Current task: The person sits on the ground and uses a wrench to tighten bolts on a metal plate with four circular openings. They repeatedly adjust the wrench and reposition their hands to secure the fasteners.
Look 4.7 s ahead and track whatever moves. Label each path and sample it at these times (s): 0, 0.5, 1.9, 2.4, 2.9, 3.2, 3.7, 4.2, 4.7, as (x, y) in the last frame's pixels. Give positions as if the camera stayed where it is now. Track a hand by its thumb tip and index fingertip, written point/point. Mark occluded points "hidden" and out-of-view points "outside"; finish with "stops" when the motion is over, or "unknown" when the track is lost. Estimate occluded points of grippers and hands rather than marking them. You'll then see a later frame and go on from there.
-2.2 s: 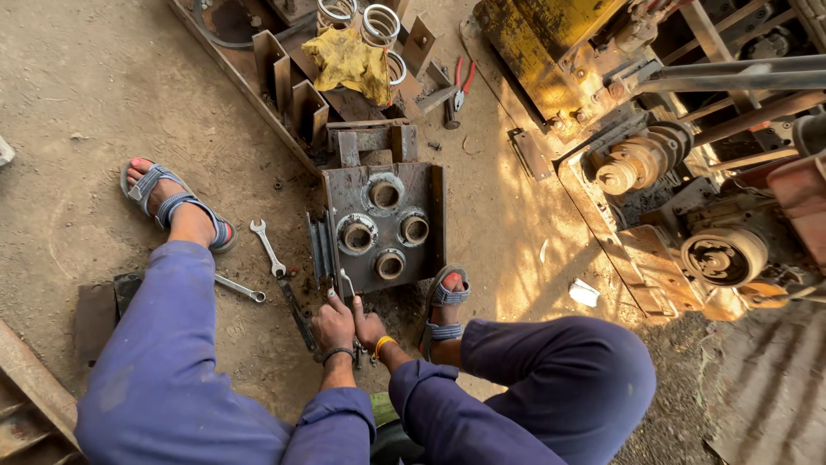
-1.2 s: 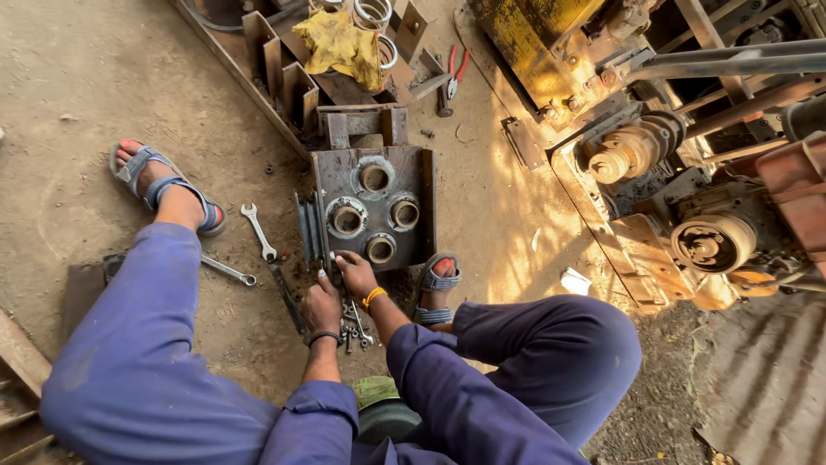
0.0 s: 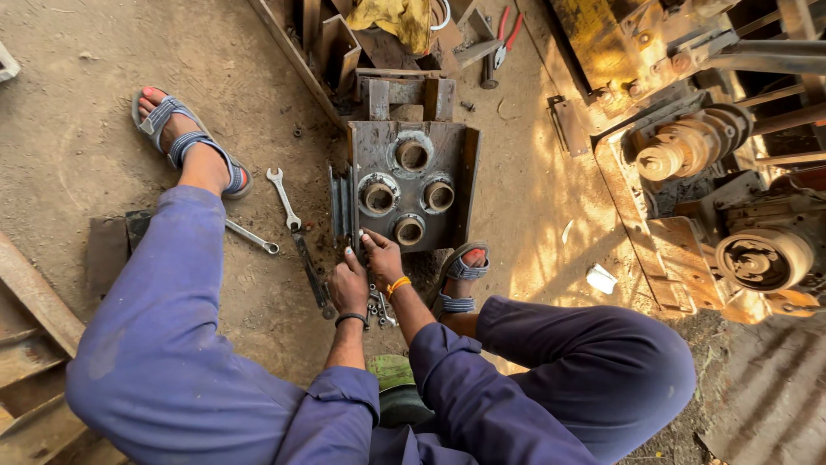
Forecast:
left hand: (351, 248)/(355, 273) (353, 246)/(357, 265) (345, 249)/(348, 273) (349, 248)/(355, 273) (347, 258)/(341, 246) (343, 257)/(333, 245) (319, 248)/(331, 273) (297, 279)/(323, 286) (311, 271)/(342, 278)
right hand: (360, 228)/(356, 221) (366, 229)/(361, 216) (357, 245)/(358, 226) (368, 251)/(358, 259) (362, 257)/(357, 256) (358, 251)/(350, 267) (358, 247)/(351, 278) (362, 261)/(353, 281) (370, 256)/(360, 273)

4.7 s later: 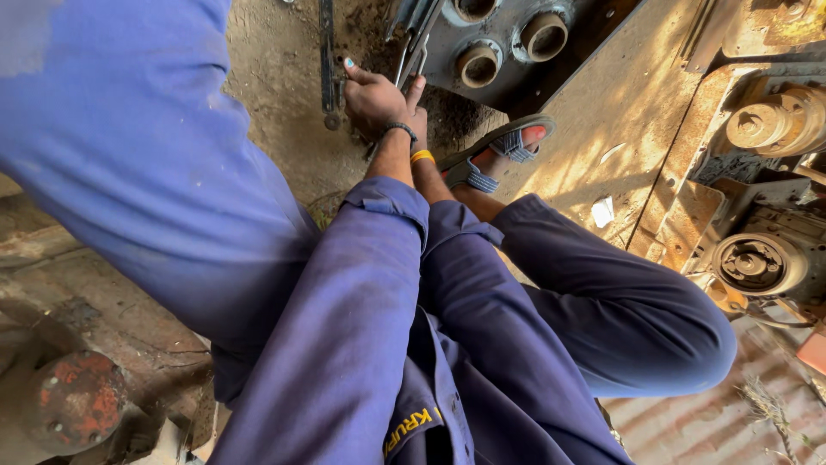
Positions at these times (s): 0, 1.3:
left hand: (338, 48)/(368, 76) (392, 55)/(386, 70)
right hand: (416, 65)/(385, 80) (431, 50)/(409, 65)

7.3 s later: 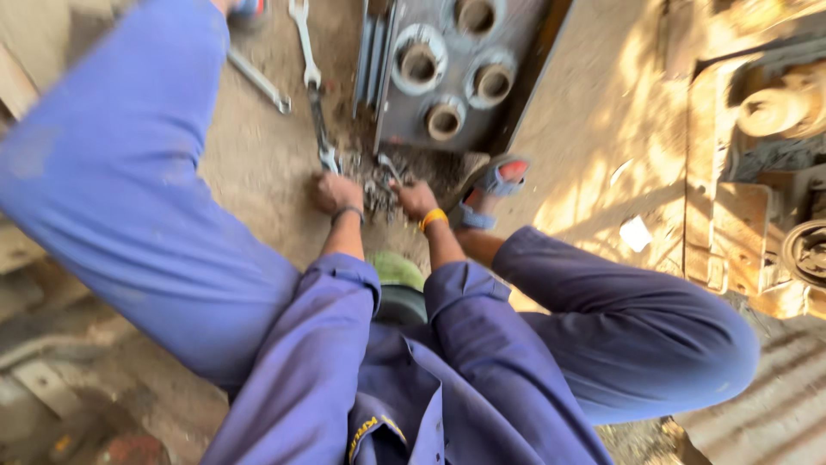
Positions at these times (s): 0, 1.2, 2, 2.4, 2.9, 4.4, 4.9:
silver offset ring spanner: (395, 177) (390, 165) hidden hidden (373, 174) (394, 158) (397, 157)
short silver open-ended wrench: (330, 164) (346, 152) (367, 155) (365, 161) (350, 159) (360, 118) (366, 118)
left hand: (343, 172)/(327, 172) (375, 154)/(370, 161) (388, 167)/(382, 169) (380, 173)/(364, 174) (329, 160)/(326, 159) (361, 120)/(365, 110) (365, 108)/(360, 100)
right hand: (384, 176)/(394, 182) (364, 160)/(371, 173) (397, 133)/(383, 143) (368, 168)/(373, 188) (356, 188)/(351, 180) (387, 166)/(380, 159) (390, 165)/(384, 159)

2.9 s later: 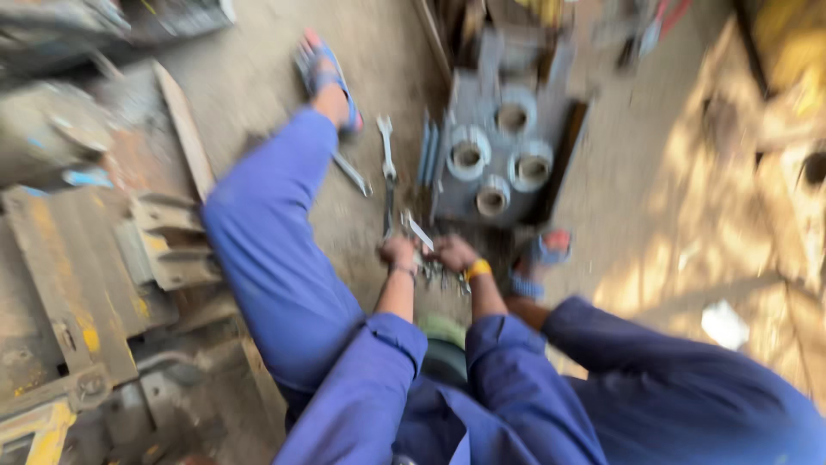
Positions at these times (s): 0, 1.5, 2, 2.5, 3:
silver offset ring spanner: (435, 244) (455, 234) (458, 233) (459, 231) (453, 227)
short silver open-ended wrench: (417, 232) (428, 201) (432, 200) hidden hidden
left hand: (400, 232)/(398, 233) (428, 202)/(432, 194) (432, 192)/(428, 186) stops
right hand: (419, 256)/(416, 250) (448, 240)/(443, 234) (451, 240)/(446, 235) (456, 242)/(451, 240) (457, 227)/(453, 230)

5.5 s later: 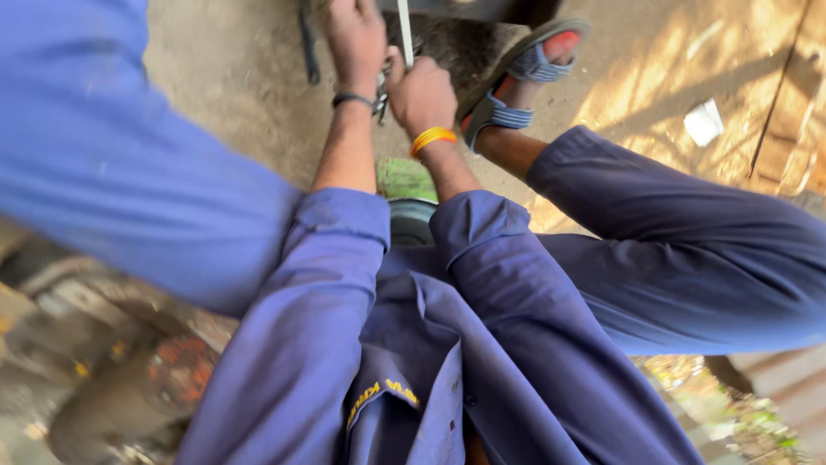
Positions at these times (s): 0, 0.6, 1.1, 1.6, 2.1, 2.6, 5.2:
silver offset ring spanner: (407, 41) (387, 37) (391, 49) (406, 38) (426, 1) (438, 47) (404, 102)
short silver open-ended wrench: hidden (350, 1) (354, 5) outside hidden hidden hidden
right hand: (392, 52)/(415, 77) (388, 62)/(398, 92) (391, 64)/(400, 103) (388, 55)/(393, 59) outside/(406, 19) (414, 0)/(409, 4) (400, 10)/(393, 43)

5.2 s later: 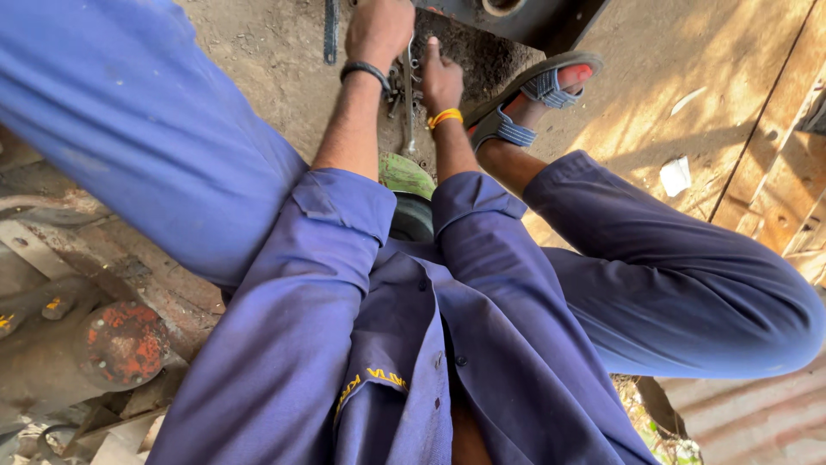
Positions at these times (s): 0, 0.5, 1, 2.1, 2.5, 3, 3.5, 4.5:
left hand: outside/(401, 8) outside/(417, 22) outside outside outside outside outside outside
right hand: (424, 11)/(410, 42) outside/(413, 10) outside outside outside outside outside outside

